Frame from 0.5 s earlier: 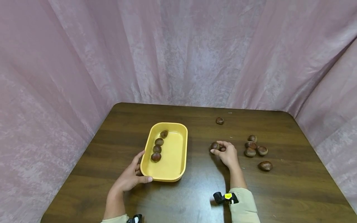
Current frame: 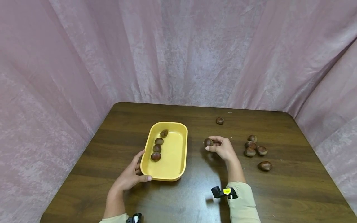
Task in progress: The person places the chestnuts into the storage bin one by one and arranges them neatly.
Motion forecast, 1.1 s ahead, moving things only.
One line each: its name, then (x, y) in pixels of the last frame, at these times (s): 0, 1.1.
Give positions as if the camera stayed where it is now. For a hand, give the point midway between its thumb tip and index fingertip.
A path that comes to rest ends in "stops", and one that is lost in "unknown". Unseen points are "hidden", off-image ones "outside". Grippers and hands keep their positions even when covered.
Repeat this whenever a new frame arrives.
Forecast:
brown chestnut: (209, 143) (185, 137)
right hand: (206, 143) (183, 138)

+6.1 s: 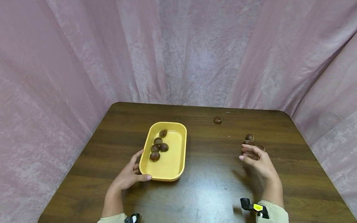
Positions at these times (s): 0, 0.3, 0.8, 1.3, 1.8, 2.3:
right hand: (239, 151) (248, 153) (264, 156) (263, 160) (259, 162) (255, 157)

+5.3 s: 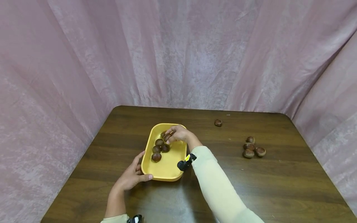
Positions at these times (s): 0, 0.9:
right hand: (165, 139) (166, 131)

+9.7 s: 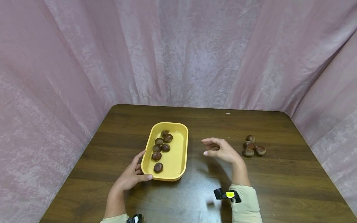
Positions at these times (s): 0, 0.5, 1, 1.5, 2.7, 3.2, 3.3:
right hand: (201, 147) (218, 146) (231, 145) (245, 146) (259, 150) (258, 150) (255, 148)

